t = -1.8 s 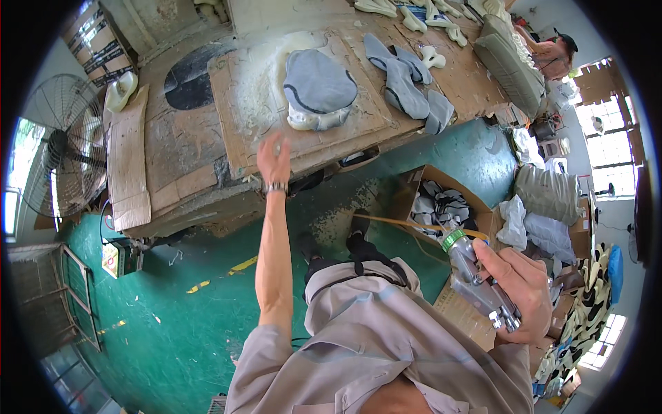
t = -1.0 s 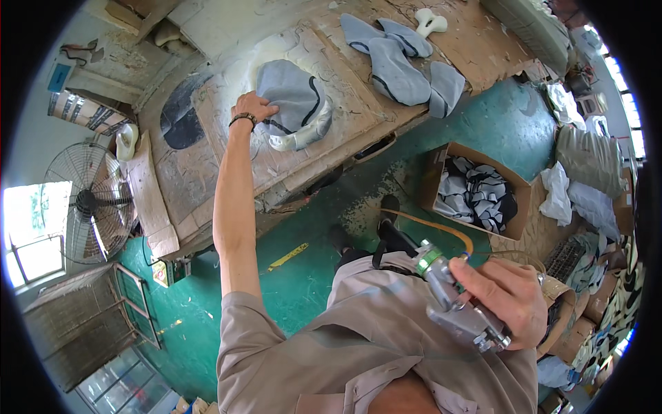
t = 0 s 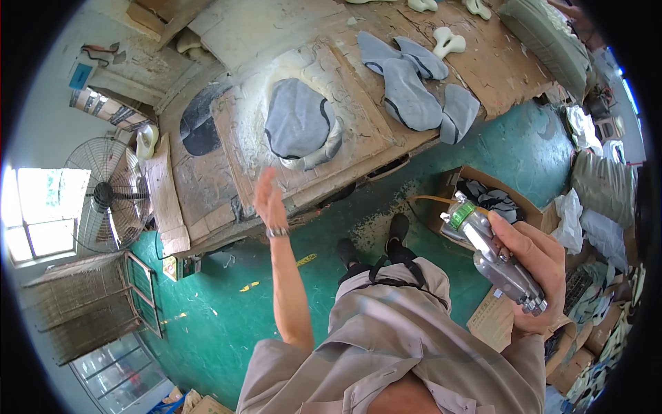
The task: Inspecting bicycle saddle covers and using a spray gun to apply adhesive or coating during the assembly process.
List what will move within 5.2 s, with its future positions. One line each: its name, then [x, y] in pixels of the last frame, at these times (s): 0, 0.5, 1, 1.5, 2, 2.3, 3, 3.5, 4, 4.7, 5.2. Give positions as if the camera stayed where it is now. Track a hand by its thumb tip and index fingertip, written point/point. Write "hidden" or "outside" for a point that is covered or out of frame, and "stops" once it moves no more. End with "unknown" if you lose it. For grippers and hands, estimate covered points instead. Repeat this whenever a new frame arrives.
silver spray gun with green collar: [492, 254] [451, 304] [460, 291] [495, 290] [524, 255] [525, 252] [526, 247] [512, 243] [430, 304] [268, 347] [231, 373]
grey saddle cover with black trim: [297, 118] [297, 118] [297, 118] [290, 118] [296, 108] [384, 35] [462, 86] stops
left hand: [278, 191]/[269, 170] [305, 262]/[304, 251] [277, 198]/[275, 186] [270, 148]/[265, 143] [280, 106]/[276, 101] [378, 22]/[374, 12] [449, 195]/[451, 188] [305, 283]/[306, 280] [319, 277]/[320, 274] [308, 281]/[310, 278] [314, 284]/[316, 282]
right hand: [489, 270]/[495, 210] [459, 327]/[448, 269] [460, 305]/[458, 259] [497, 307]/[511, 246] [519, 285]/[527, 223] [522, 272]/[531, 228] [524, 265]/[533, 225] [510, 267]/[513, 208] [432, 322]/[429, 259] [282, 356]/[247, 313] [241, 377]/[212, 345]

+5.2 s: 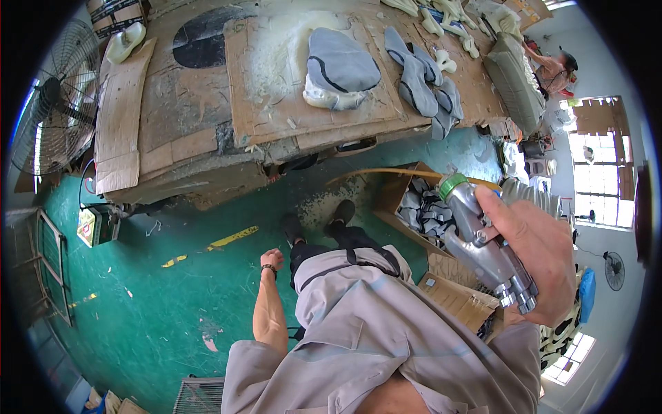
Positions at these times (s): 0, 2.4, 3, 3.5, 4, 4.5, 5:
silver spray gun with green collar: [485, 241] [542, 183] [544, 188] [533, 191] [517, 202] [512, 201] [506, 194]
grey saddle cover with black trim: [341, 61] [341, 61] [336, 62] [359, 57] [453, 40] [458, 61] [439, 70]
left hand: [278, 250]/[279, 248] [305, 182]/[304, 180] [325, 79]/[323, 70] [354, 44]/[355, 41] [464, 26]/[463, 23] [473, 42]/[471, 39] [464, 107]/[460, 101]
right hand: [482, 250]/[490, 182] [537, 195]/[544, 158] [541, 194]/[548, 164] [533, 207]/[532, 174] [514, 213]/[519, 188] [510, 213]/[515, 190] [507, 207]/[509, 183]

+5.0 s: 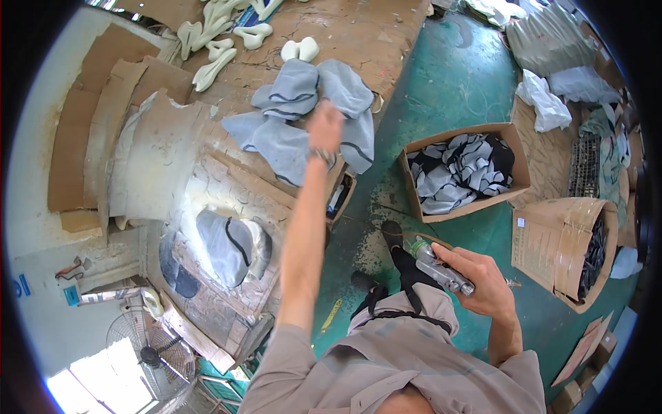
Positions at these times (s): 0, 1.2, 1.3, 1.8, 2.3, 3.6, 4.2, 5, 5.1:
silver spray gun with green collar: [440, 268] outside outside outside outside [344, 413] [326, 385] outside outside
grey saddle cover with black trim: [224, 246] [224, 246] [224, 246] [224, 246] [224, 246] [224, 246] [215, 264] [185, 351] [185, 351]
left hand: [338, 113]/[332, 105] [336, 326]/[338, 323] [335, 329]/[337, 325] [337, 335]/[339, 332] [342, 333]/[343, 330] [286, 311]/[282, 307] [266, 262]/[246, 253] [313, 321]/[307, 316] [301, 320]/[295, 315]
right hand: [455, 282]/[438, 245] outside/[257, 411] outside outside outside outside/[325, 398] outside/[322, 350] outside/[290, 399] outside/[270, 407]

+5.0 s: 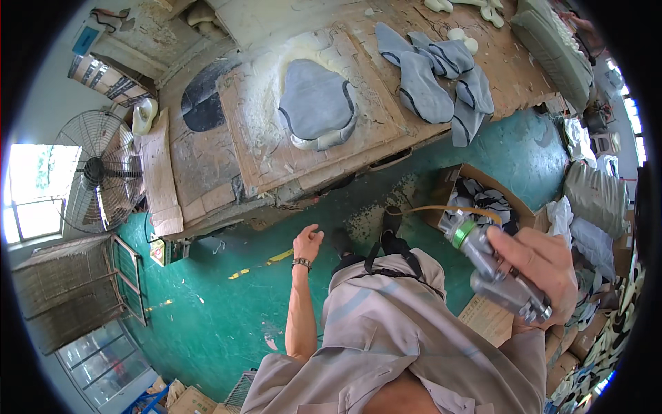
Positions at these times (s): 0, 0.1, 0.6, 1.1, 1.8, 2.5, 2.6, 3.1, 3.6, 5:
silver spray gun with green collar: [498, 271] [505, 265] [536, 240] [541, 232] [518, 230] [393, 219] [375, 220] [404, 251] [464, 310] [371, 360]
grey saddle cover with black trim: [314, 99] [314, 99] [319, 97] [316, 97] [312, 94] [190, 63] [201, 88] [201, 115] stops
left hand: [322, 234]/[316, 226] [314, 223]/[309, 215] [298, 131]/[292, 119] [294, 121]/[283, 101] [289, 113]/[285, 108] [176, 82]/[174, 78] [192, 107]/[189, 104] [223, 189]/[216, 184] [304, 293]/[304, 290] [304, 287]/[304, 285]
right hand: [490, 286]/[497, 229] [491, 281]/[512, 214] [533, 273]/[531, 221] [541, 253]/[546, 193] [520, 252]/[515, 192] [385, 249]/[397, 185] [365, 252]/[380, 185] [394, 260]/[421, 208] [463, 316]/[470, 275] [380, 367]/[369, 339]

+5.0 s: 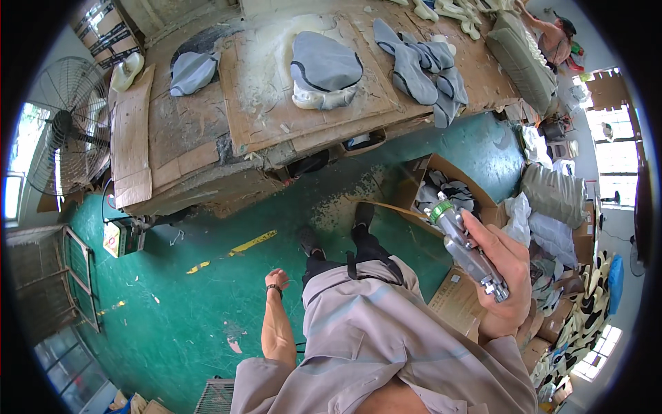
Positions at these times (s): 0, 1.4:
silver spray gun with green collar: [464, 248] [525, 131]
left hand: [282, 269]/[281, 268] [301, 216]/[297, 214]
right hand: [468, 262]/[468, 211] [533, 147]/[518, 107]

